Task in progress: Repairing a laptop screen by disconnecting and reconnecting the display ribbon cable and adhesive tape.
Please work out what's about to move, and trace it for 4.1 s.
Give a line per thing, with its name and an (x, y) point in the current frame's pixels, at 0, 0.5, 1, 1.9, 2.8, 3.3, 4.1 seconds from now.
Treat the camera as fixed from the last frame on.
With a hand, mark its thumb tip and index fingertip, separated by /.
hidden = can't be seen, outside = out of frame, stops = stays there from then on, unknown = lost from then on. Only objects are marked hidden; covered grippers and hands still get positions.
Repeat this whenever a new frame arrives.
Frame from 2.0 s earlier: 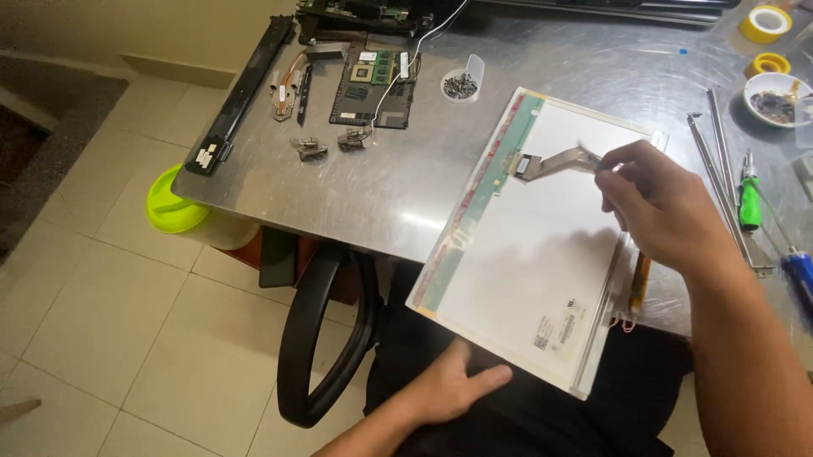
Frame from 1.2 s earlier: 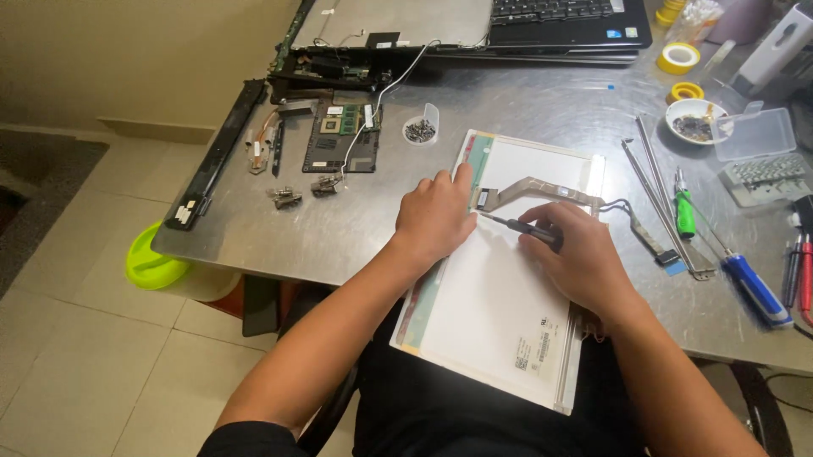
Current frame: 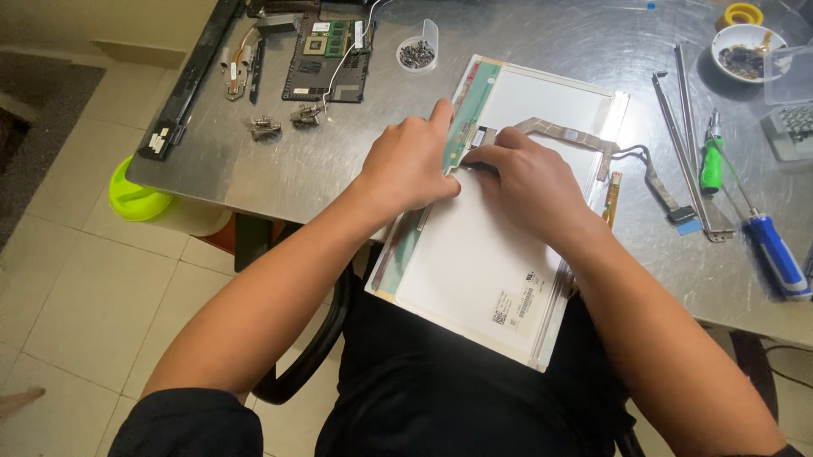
black-handled craft knife: (483, 168) (480, 174) (467, 209) (461, 241) (478, 241) (449, 258) (446, 246)
left hand: (441, 182)/(442, 129) (423, 224)/(418, 163) (422, 226)/(421, 177) (401, 260)/(391, 210) (398, 266)/(393, 220) (393, 281)/(391, 230) (396, 305)/(393, 234)
right hand: (484, 175)/(472, 163) (480, 185)/(470, 169) (465, 217)/(452, 200) (466, 250)/(456, 236) (484, 249)/(467, 236) (461, 266)/(451, 261) (448, 257)/(439, 241)

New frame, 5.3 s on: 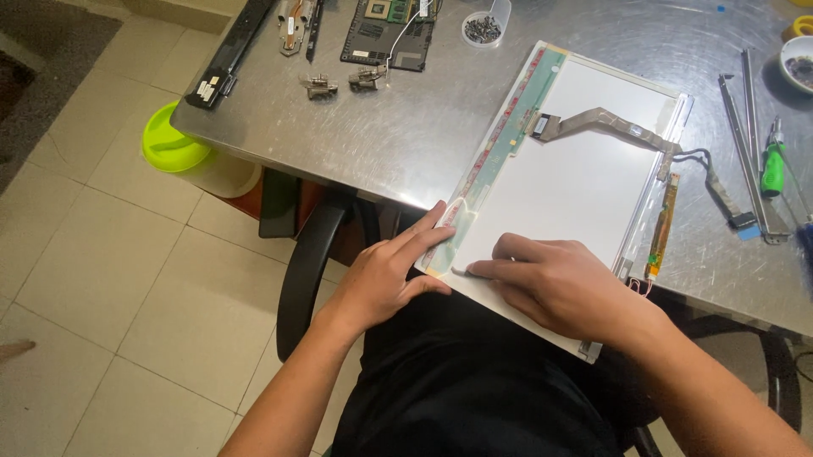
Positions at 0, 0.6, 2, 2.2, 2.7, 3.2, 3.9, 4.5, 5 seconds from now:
white laptop LCD panel: (559, 199) (561, 198) (561, 201) (564, 203) (566, 198) (587, 215) (592, 224) (582, 222) (584, 208)
black-handled craft knife: (485, 273) (501, 265) (535, 211) (534, 221) (595, 246) (635, 193) (648, 189) (609, 204) (594, 204)
left hand: (451, 294)/(452, 231) (465, 283)/(467, 237) (472, 230)/(478, 184) (470, 234)/(477, 191) (528, 243)/(537, 179) (576, 429)/(646, 399) (585, 413)/(640, 331) (522, 189)/(535, 181) (480, 239)/(537, 172)
right hand: (499, 282)/(477, 271) (518, 265)/(491, 262) (552, 211)/(538, 212) (549, 220)/(533, 225) (612, 253)/(578, 242) (644, 202)/(631, 188) (660, 198)/(644, 188) (607, 213)/(603, 190) (594, 213)/(584, 197)

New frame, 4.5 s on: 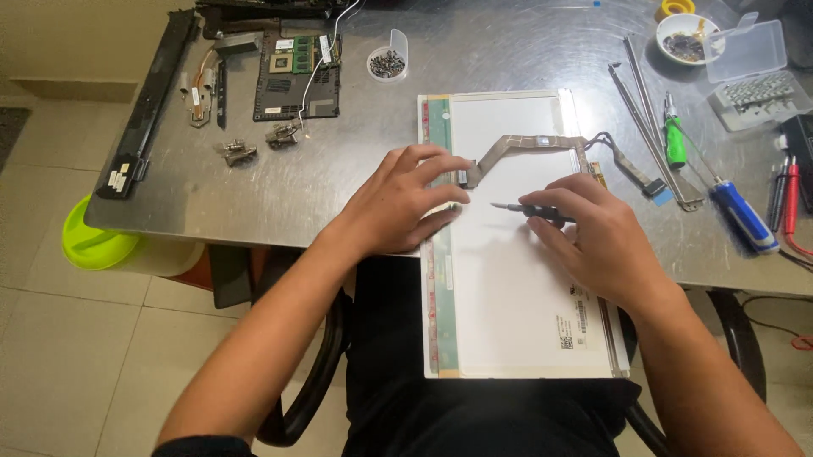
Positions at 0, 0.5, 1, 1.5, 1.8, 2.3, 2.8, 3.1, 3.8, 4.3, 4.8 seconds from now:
white laptop LCD panel: (514, 231) (512, 220) (497, 209) (497, 209) (502, 208) (499, 207) (497, 207) (498, 208) (497, 210) (501, 218) (501, 217)
black-handled craft knife: (533, 211) (525, 222) (480, 231) (485, 270) (486, 282) (477, 267) (488, 317) (492, 340) (540, 355) (563, 322) (553, 279)
left hand: (453, 211)/(462, 202) (423, 271)/(462, 193) (417, 268)/(451, 188) (420, 273)/(448, 185) (421, 271)/(449, 186) (422, 273)/(447, 186) (424, 270)/(447, 187) (424, 271)/(447, 186) (424, 269)/(448, 188) (443, 245)/(446, 191) (483, 236)/(489, 186)
right hand: (534, 219)/(525, 198) (523, 221)/(511, 206) (486, 221)/(463, 214) (479, 265)/(466, 252) (489, 269)/(476, 261) (481, 260)/(467, 246) (489, 313)/(475, 291) (493, 330)/(481, 311) (546, 341)/(532, 328) (579, 306)/(549, 297) (548, 280)/(543, 259)

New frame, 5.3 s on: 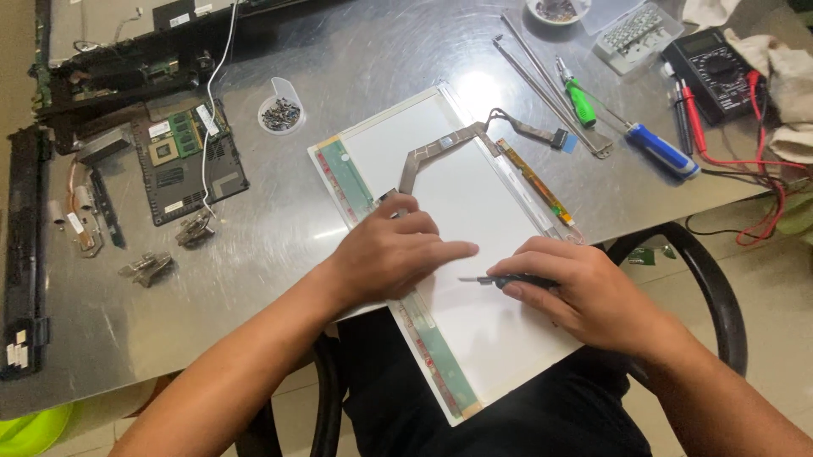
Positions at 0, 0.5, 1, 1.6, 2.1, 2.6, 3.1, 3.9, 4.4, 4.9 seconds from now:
white laptop LCD panel: (455, 249) (465, 251) (473, 231) (435, 188) (419, 163) stops
black-handled craft knife: (508, 279) (610, 169) (630, 179) stops
gray display ribbon cable: (438, 146) (438, 146) (438, 146) (418, 167) (412, 170) (414, 142) (403, 175) (444, 111) (410, 162) (414, 158)
left hand: (439, 247)/(473, 247) (355, 165)/(350, 129) (379, 167)/(384, 141) (381, 143)/(386, 118) (364, 166)/(371, 145) (370, 142)/(373, 130) (347, 135)/(363, 112) (401, 181)/(381, 107) (387, 179)/(378, 128) (362, 166)/(366, 145)
right hand: (509, 289)/(488, 275) (600, 173)/(604, 161) (465, 181)/(455, 148) (407, 184)/(400, 155) (409, 184)/(394, 155) (403, 165)/(371, 145) (399, 142)/(386, 159) (384, 156)/(383, 157) (408, 175)/(391, 149) (394, 167)/(395, 151)

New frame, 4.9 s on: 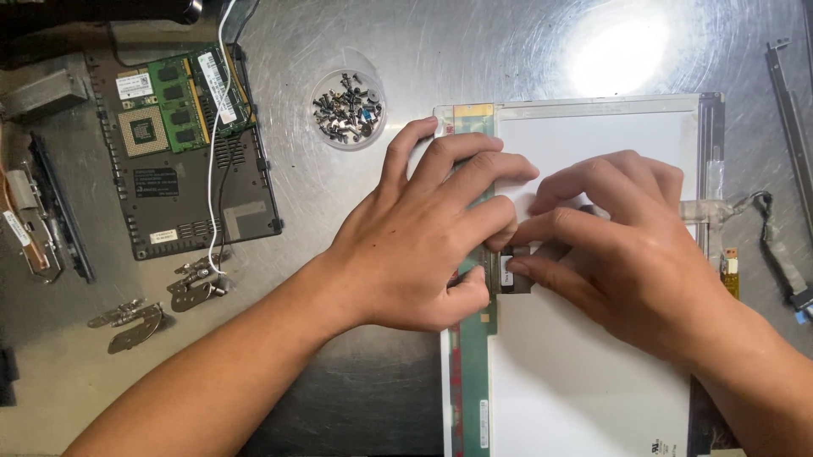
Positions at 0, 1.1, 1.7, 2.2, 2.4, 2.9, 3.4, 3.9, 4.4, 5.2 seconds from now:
gray display ribbon cable: (549, 254) (546, 256) (534, 268) (657, 219) (657, 220) (663, 220) (655, 218) (551, 246) (543, 253) (544, 253)
left hand: (470, 272)/(489, 244) (478, 259)/(493, 268) (478, 264)/(501, 242) (497, 297)/(506, 217) (503, 295)/(511, 214) (497, 299)/(517, 206) (526, 285)/(528, 156) (474, 262)/(521, 179) (493, 279)/(502, 228) (474, 279)/(502, 229)
right hand: (513, 263)/(525, 243) (540, 285)/(531, 239) (519, 292)/(525, 262) (508, 270)/(495, 266) (508, 275)/(492, 266) (515, 259)/(490, 262) (506, 239)/(512, 261) (535, 269)/(532, 225) (538, 269)/(542, 246) (523, 287)/(547, 249)

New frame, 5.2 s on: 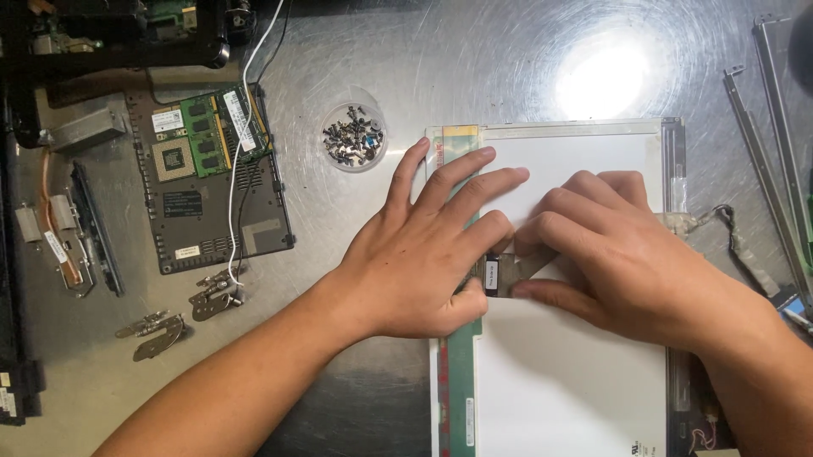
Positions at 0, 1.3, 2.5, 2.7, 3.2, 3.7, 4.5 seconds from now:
gray display ribbon cable: (531, 260) (514, 266) (515, 263) (537, 250) (531, 256) (535, 262) (589, 233)
left hand: (469, 286)/(492, 240) (450, 270)/(481, 226) (486, 278)/(487, 241) (481, 275)/(485, 246) (475, 274)/(487, 270) (532, 292)/(497, 273) (485, 261)/(482, 279)
right hand: (515, 292)/(535, 257) (501, 289)/(506, 277) (502, 294)/(512, 280) (523, 301)/(510, 277) (535, 305)/(510, 285) (542, 321)/(521, 295) (620, 188)/(620, 131)

